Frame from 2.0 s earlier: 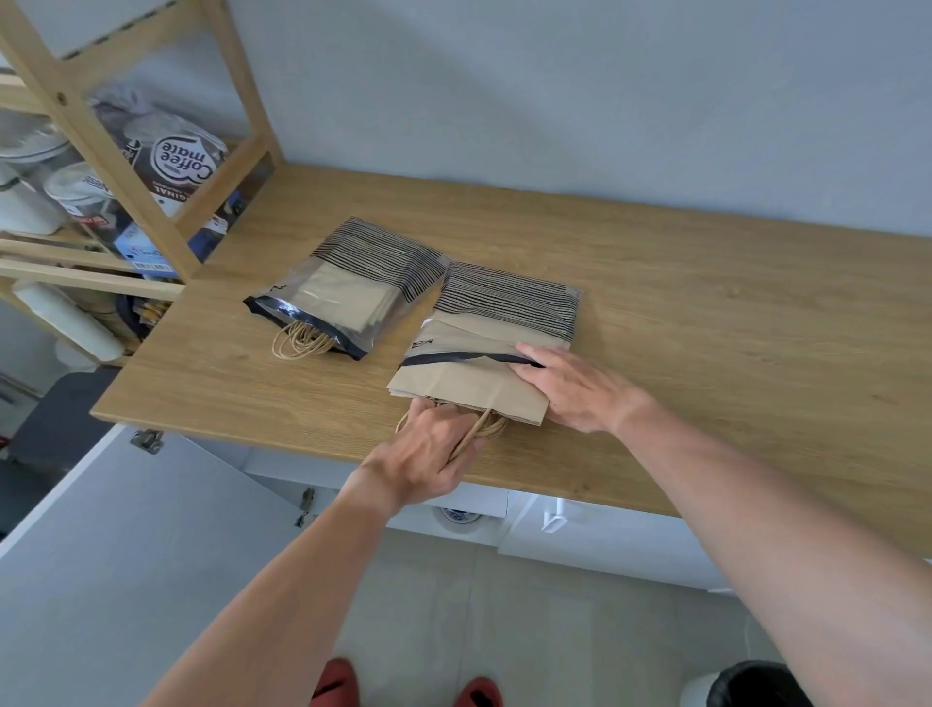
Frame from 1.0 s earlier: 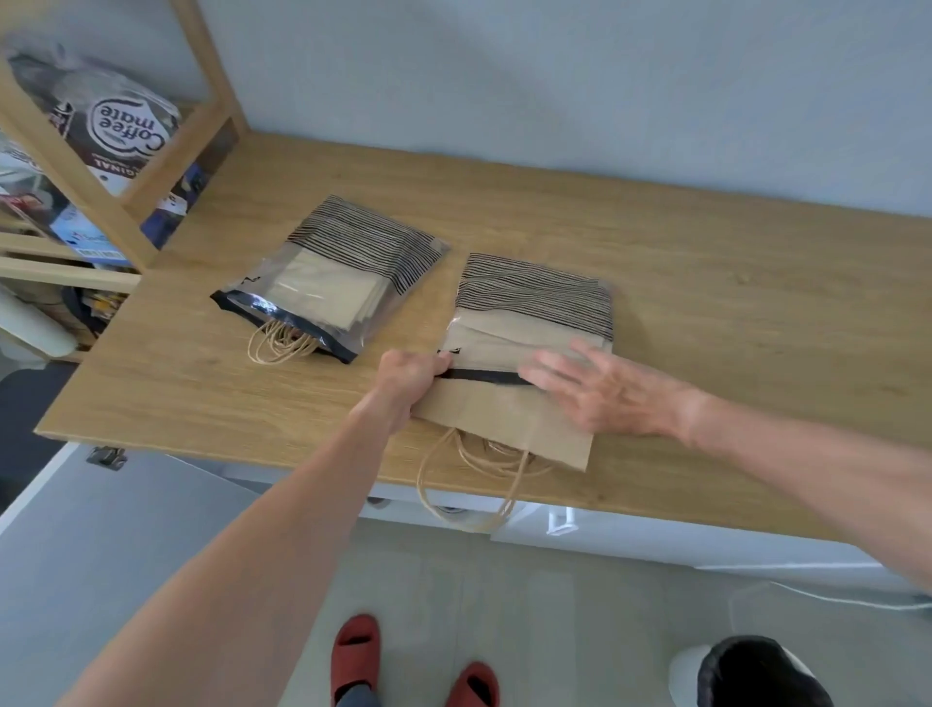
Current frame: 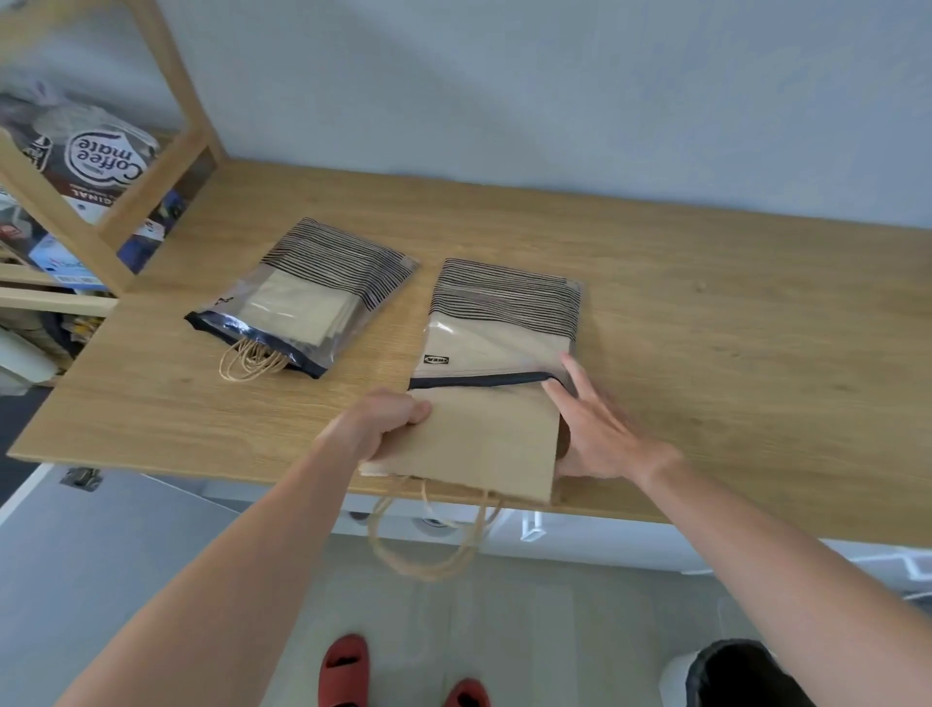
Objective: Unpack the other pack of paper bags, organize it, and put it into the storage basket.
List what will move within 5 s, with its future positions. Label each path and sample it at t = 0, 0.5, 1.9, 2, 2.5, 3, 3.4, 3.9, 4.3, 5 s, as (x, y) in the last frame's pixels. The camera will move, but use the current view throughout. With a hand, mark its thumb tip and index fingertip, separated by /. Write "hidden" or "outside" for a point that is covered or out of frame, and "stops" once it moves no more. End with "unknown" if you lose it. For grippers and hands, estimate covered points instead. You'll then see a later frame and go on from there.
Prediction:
stack of brown paper bags: (478, 434) (481, 470) (440, 543) (424, 552) (423, 477) (386, 407) (331, 327) (303, 339) (301, 342) (292, 378)
striped zip pouch of large paper bags: (498, 327) (498, 333) (493, 333) (491, 334) (468, 338) stops
left hand: (431, 411)/(424, 418) (435, 430)/(435, 445) (385, 477)/(393, 469) (366, 487)/(380, 480) (361, 444)/(364, 458) (314, 410)/(309, 356) (289, 340)/(264, 309) (256, 341)/(237, 306) (297, 380)/(243, 305) (291, 404)/(312, 353)
right hand: (546, 469)/(548, 386) (579, 438)/(552, 369) (510, 385)/(534, 357) (522, 376)/(534, 357) (503, 445)/(477, 419) (465, 421)/(454, 395) (379, 365)/(403, 336) (339, 377)/(377, 338) (305, 345)/(329, 333) (273, 286)/(302, 305)

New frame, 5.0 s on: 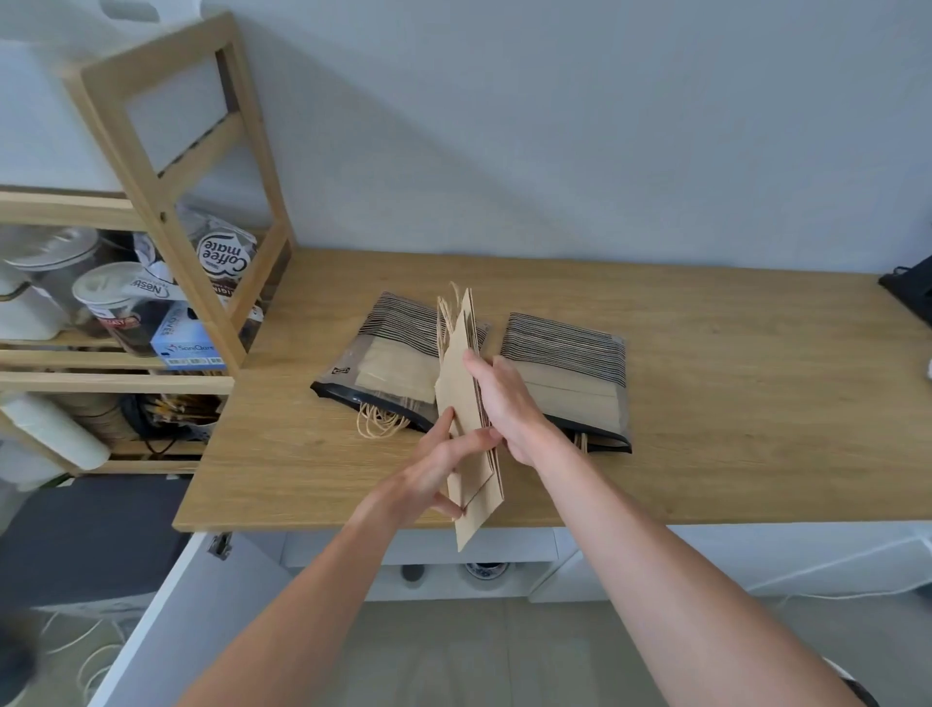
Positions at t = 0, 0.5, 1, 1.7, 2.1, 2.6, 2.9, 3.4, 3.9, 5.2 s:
stack of brown paper bags: (469, 423) (464, 416) (458, 407) (440, 405) (475, 405) (491, 420) (492, 418) (501, 424) (504, 427) (474, 395)
left hand: (504, 439)/(465, 404) (482, 413)/(454, 394) (458, 396)/(474, 390) (410, 400)/(412, 415) (463, 377)/(470, 392) (466, 410)/(469, 420) (478, 391)/(481, 433) (508, 401)/(483, 396) (477, 408)/(458, 366) (434, 399)/(421, 370)
right hand: (464, 350)/(466, 364) (484, 351)/(485, 348) (466, 363)/(460, 379) (553, 333)/(545, 351) (480, 370)/(480, 375) (485, 341)/(500, 333) (500, 348)/(505, 330) (501, 363)/(487, 366) (513, 360)/(499, 371) (519, 415)/(521, 383)

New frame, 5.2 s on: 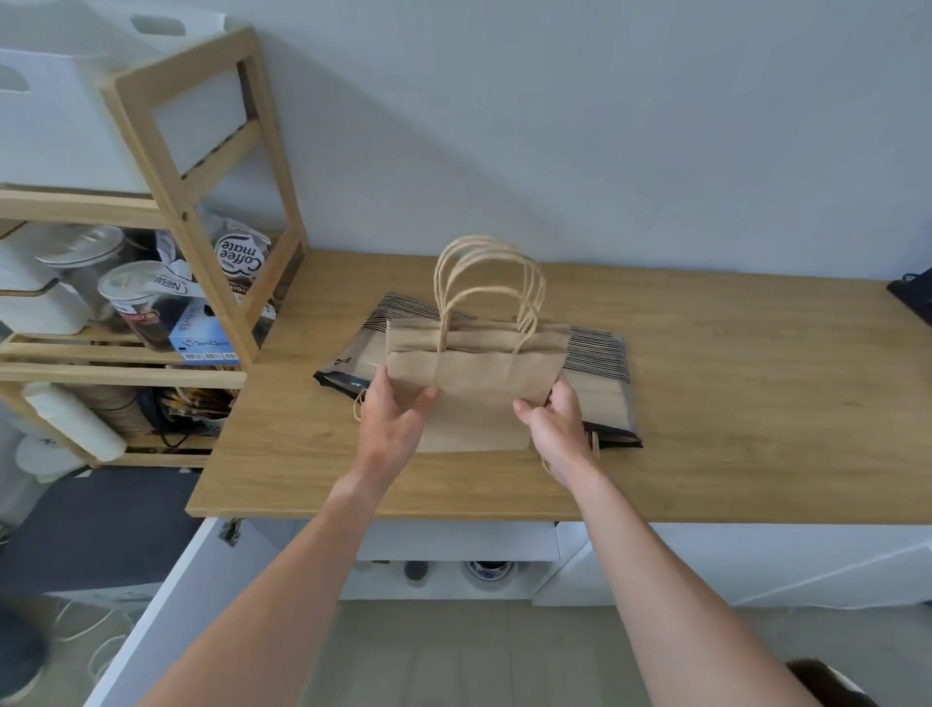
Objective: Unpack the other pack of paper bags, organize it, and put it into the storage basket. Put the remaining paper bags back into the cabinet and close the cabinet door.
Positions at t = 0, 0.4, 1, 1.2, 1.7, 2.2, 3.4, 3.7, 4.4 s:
stack of brown paper bags: (475, 388) (454, 406) (446, 405) (447, 409) (370, 104) outside (106, 86) (85, 68) hidden
left hand: (436, 390)/(424, 362) (424, 393)/(385, 353) (390, 370)/(399, 346) (396, 388)/(408, 371) (280, 70)/(280, 46) outside (21, 99)/(70, 72) (30, 40)/(72, 43) (335, 291)/(342, 281)
right hand: (518, 408)/(521, 378) (495, 421)/(505, 386) (501, 386)/(493, 353) (490, 405)/(493, 372) (405, 99)/(425, 108) outside (163, 121)/(163, 107) (75, 63)/(140, 50) (421, 346)/(455, 338)

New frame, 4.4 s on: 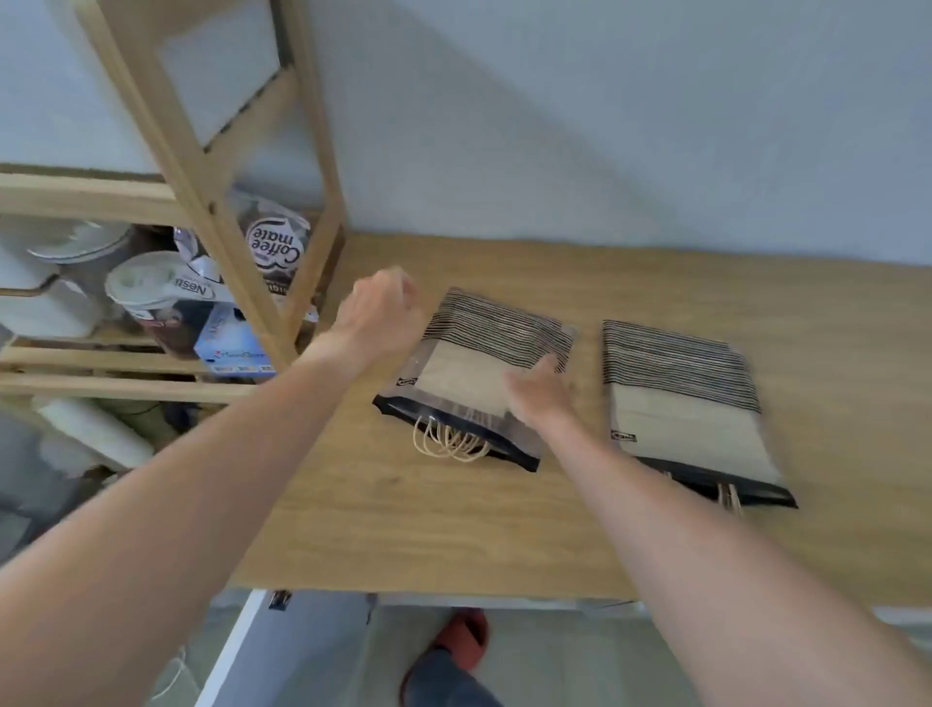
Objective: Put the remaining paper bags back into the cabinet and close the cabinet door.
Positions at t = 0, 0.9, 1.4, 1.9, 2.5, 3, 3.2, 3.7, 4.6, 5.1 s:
striped zip pouch of large paper bags: (687, 411) (687, 411) (687, 411) (687, 411) (687, 411) (687, 411) (687, 411) (661, 400) (629, 572) outside
striped zip pouch of small paper bags: (478, 376) (473, 455) (464, 644) outside (421, 521) (424, 604) stops
left hand: (408, 306)/(414, 290) (434, 480)/(418, 495) (403, 701)/(385, 700) outside (396, 535)/(373, 514) (479, 689)/(483, 681) (615, 675)/(622, 673) (644, 422)/(611, 414) (587, 643)/(556, 603) outside
right hand: (510, 373)/(547, 357) (521, 475)/(537, 452) (523, 700)/(539, 658) outside (444, 552)/(454, 524) (549, 691)/(556, 662) (686, 681)/(681, 651) (731, 431)/(761, 428) (680, 659)/(722, 623) outside

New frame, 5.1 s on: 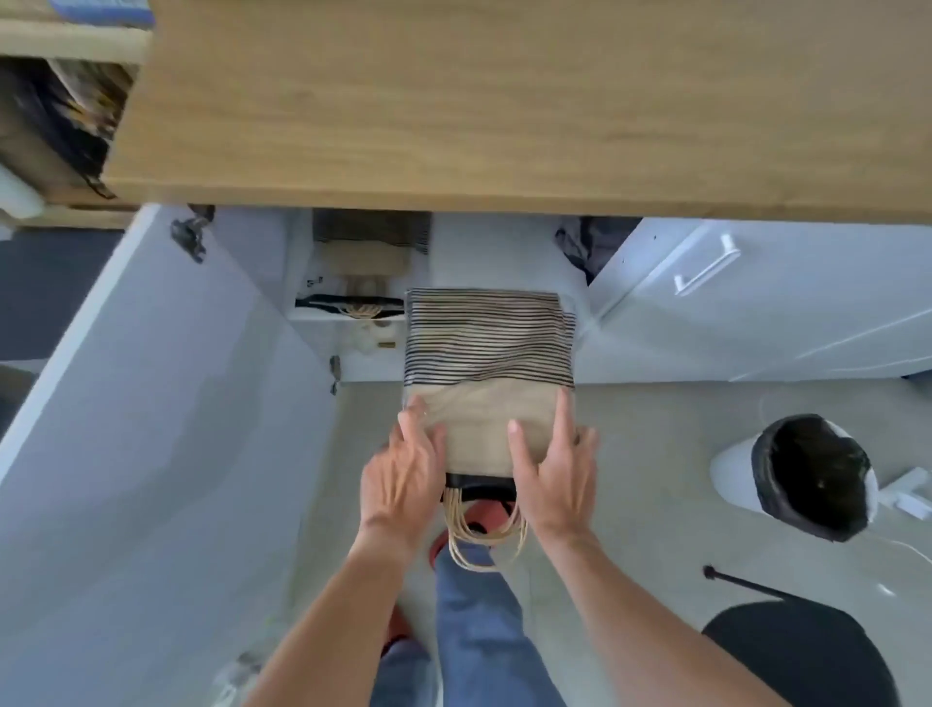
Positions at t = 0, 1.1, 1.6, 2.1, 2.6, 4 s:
striped zip pouch of large paper bags: (488, 391) (470, 242) (473, 265) stops
white cabinet door: (167, 452) (167, 452) (167, 452) (167, 452) (62, 693) (464, 330)
left hand: (429, 432)/(416, 411) (459, 261)/(421, 238) (281, 437)/(254, 420) outside outside (618, 348)/(568, 284)
right hand: (515, 422)/(566, 385) (489, 265)/(513, 254) (388, 373)/(402, 337) outside outside/(137, 623) (688, 357)/(684, 331)

